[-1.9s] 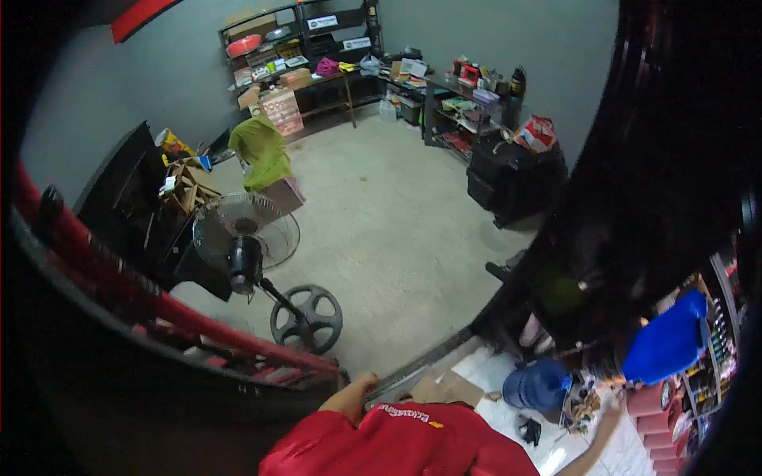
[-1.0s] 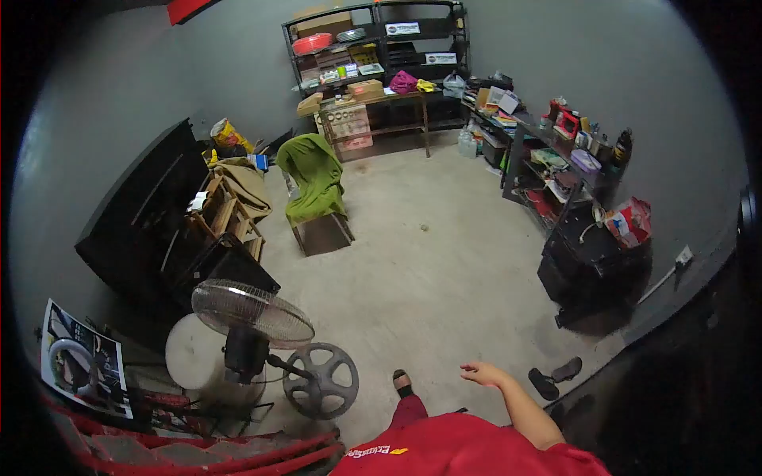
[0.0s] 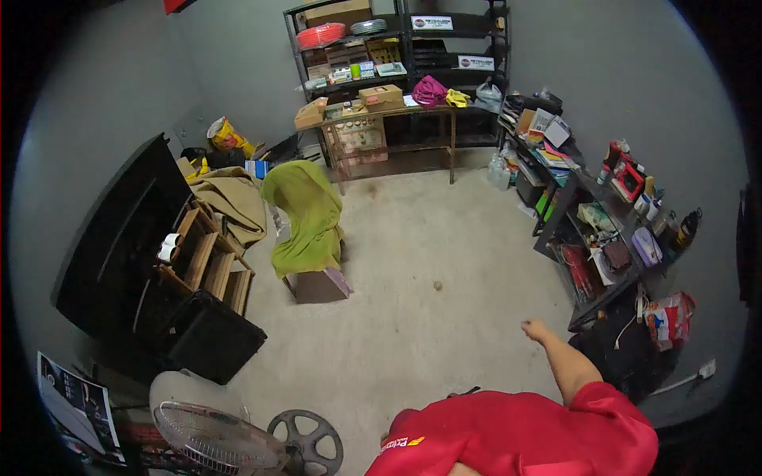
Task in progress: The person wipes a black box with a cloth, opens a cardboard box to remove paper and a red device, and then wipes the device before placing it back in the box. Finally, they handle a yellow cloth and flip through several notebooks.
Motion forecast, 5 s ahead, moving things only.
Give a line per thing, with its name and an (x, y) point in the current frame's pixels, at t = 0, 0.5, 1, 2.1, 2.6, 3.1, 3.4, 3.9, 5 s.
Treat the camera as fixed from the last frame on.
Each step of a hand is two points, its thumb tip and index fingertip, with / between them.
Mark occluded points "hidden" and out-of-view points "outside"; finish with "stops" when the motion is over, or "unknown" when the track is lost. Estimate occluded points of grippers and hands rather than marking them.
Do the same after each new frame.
left hand: (375, 421)/(373, 423) (367, 358)/(364, 361) (377, 304)/(377, 304) (413, 288)/(410, 290) (426, 257)/(423, 259) (396, 290)/(392, 293) (362, 271)/(361, 275) (392, 232)/(392, 237) (422, 172)/(422, 176)
right hand: (520, 330)/(522, 327) (450, 317)/(451, 319) (439, 325)/(438, 327) (413, 285)/(421, 283) (429, 281)/(437, 282) (458, 284)/(463, 283) (503, 292)/(504, 299) (493, 224)/(493, 227) (503, 189)/(504, 195)

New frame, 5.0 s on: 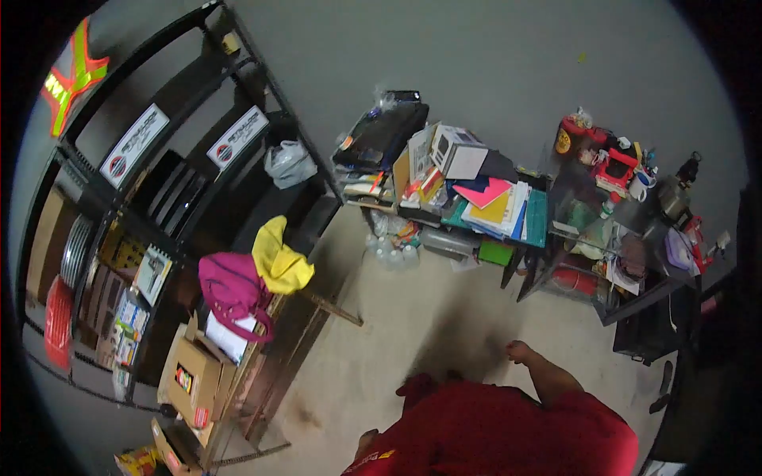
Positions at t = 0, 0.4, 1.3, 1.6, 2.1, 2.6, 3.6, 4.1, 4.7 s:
black and white cardboard product box: (458, 152) (458, 152) (458, 152) (458, 148) (464, 154) (556, 179) (580, 202) stops
small bottle with red cap: (610, 205) (610, 205) (610, 205) (610, 205) (610, 205) (610, 205) (612, 206) (599, 260) (418, 314)
left hand: (376, 426)/(380, 426) (372, 312)/(373, 317) (431, 169)/(435, 176) (430, 154)/(435, 159) (437, 159)/(440, 159) (529, 183)/(524, 171) (537, 230)/(521, 218) (530, 304)/(514, 293) (424, 332)/(405, 313)
right hand: (502, 350)/(504, 349) (485, 311)/(487, 310) (498, 200)/(498, 200) (485, 152)/(494, 149) (484, 162)/(488, 155) (578, 210)/(585, 193) (602, 213)/(610, 207) (590, 280)/(594, 262) (422, 333)/(408, 308)

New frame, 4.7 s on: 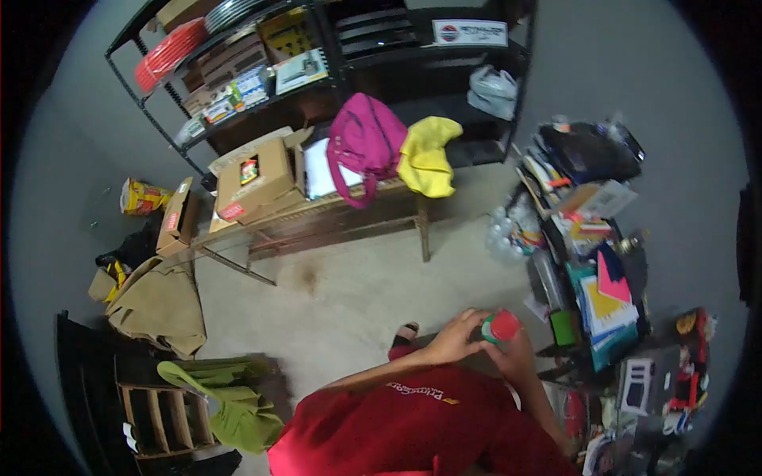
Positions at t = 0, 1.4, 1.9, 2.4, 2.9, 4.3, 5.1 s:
small bottle with red cap: (500, 327) (318, 188) stops
yellow cloth: (429, 156) (429, 156) (429, 156) (429, 156) (429, 156) (425, 151) (598, 386)
left hand: (485, 343)/(491, 313) (340, 217)/(323, 214) (567, 344)/(573, 329) (643, 366)/(648, 352) (635, 357)/(635, 347) (417, 153)/(421, 156) (623, 367)/(624, 356)
right hand: (485, 344)/(500, 315) (492, 368)/(511, 358) (582, 440)/(600, 434) (643, 414)/(661, 410) (651, 415)/(666, 410) (600, 389)/(607, 380) (590, 419)/(597, 412)

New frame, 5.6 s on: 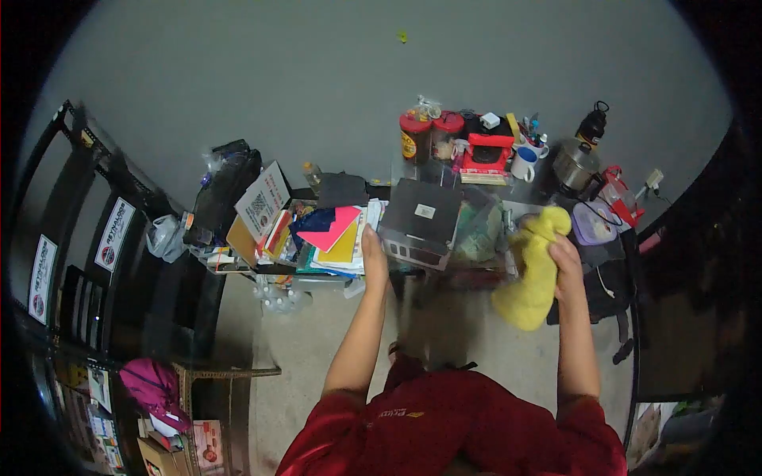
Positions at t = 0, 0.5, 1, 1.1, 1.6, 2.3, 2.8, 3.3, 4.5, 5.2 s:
black and white cardboard product box: (420, 223) (420, 223) (387, 213) (389, 199) (445, 157) (445, 157) (442, 163) (436, 185) (428, 199) (428, 195)
yellow cloth: (532, 269) (436, 214) (429, 210) (429, 208) (439, 208) (485, 211) (512, 219) stops
left hand: (370, 232)/(367, 226) (390, 224)/(390, 215) (395, 221)/(375, 205) (394, 222)/(373, 205) (391, 223)/(370, 206) (387, 224)/(364, 206) (389, 243)/(385, 235) (419, 224)/(403, 194) (366, 228)/(361, 222) (406, 235)/(376, 219)
right hand: (546, 249)/(535, 236) (408, 224)/(395, 204) (401, 216)/(393, 199) (404, 207)/(396, 190) (415, 204)/(410, 192) (480, 195)/(477, 174) (458, 229)/(456, 207) (450, 164)/(450, 139) (460, 204)/(467, 172) (461, 196)/(459, 175)

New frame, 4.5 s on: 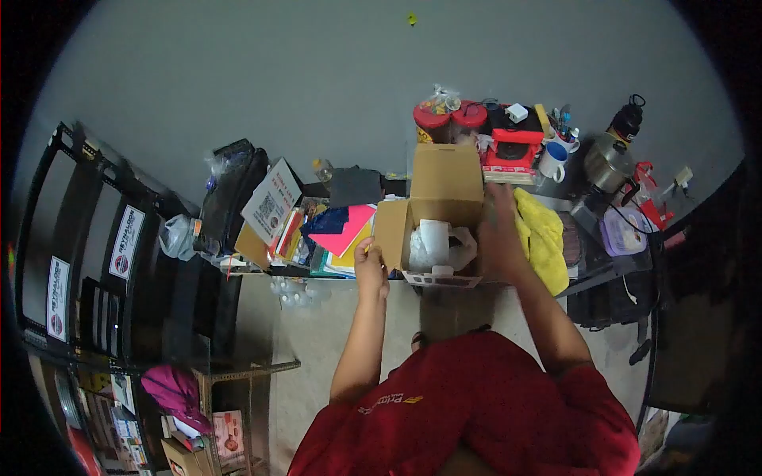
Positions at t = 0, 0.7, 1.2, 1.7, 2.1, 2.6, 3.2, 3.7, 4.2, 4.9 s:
black and white cardboard product box: (443, 232) (442, 224) (443, 217) (442, 225) (444, 223) (445, 210) stops
crumpled white wrapping: (441, 246) (441, 246) (427, 242) (430, 230) (443, 224) (412, 216) (353, 241) (412, 228) stops
small white charger: (516, 113) (516, 113) (516, 113) (516, 113) (516, 113) (516, 113) (516, 113) (517, 108) (538, 145) (558, 180)
left hand: (377, 246)/(370, 238) (420, 257)/(387, 237) (419, 258)/(388, 240) (418, 260)/(389, 239) (421, 257)/(388, 234) (411, 227)/(388, 217) (345, 249)/(338, 242) (401, 229)/(395, 230) stops
right hand: (482, 224)/(491, 188) (483, 216)/(482, 191) (431, 256)/(415, 234) (433, 224)/(425, 211) (452, 207)/(451, 199) (428, 209)/(415, 190) (514, 148)/(512, 139) (506, 133)/(511, 100) (537, 158)/(541, 134) (531, 139)/(531, 125)

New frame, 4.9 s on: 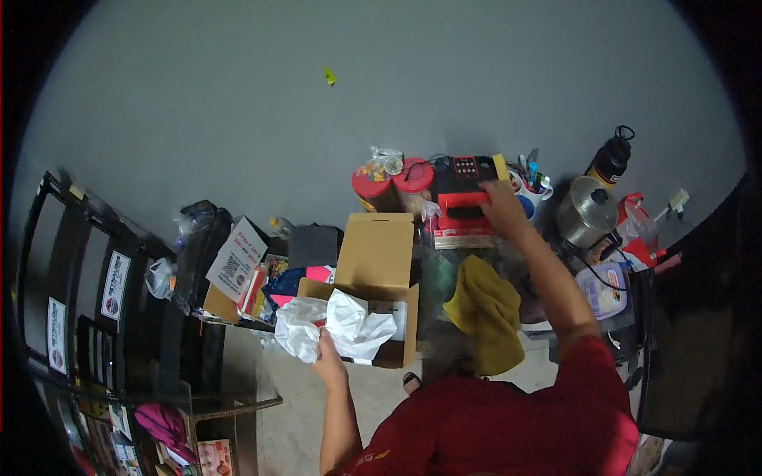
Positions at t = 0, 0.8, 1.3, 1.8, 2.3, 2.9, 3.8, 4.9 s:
crumpled white wrapping: (335, 327) (331, 326) (332, 325) (328, 324) (330, 323) (269, 356) (295, 385) (322, 345)
small white charger: (515, 250) (537, 285) stops
flat yellow pad: (501, 169) (506, 164) (558, 254) stops
red and black device with keypad: (464, 194) (464, 194) (464, 194) (466, 195) (466, 191) (500, 209) (340, 336) (357, 343)
left hand: (322, 331)/(320, 326) (321, 332)/(319, 326) (320, 331)/(320, 326) (317, 331)/(318, 325) (317, 330)/(318, 323) (263, 355)/(268, 339) (285, 382)/(290, 369) (312, 334)/(318, 323)
right hand: (482, 206)/(484, 188) (505, 169)/(517, 163) (573, 232)/(591, 225) (485, 188)/(477, 194) (483, 176)/(483, 181) (550, 205)/(541, 203) (386, 344)/(380, 327) (381, 360)/(381, 358)

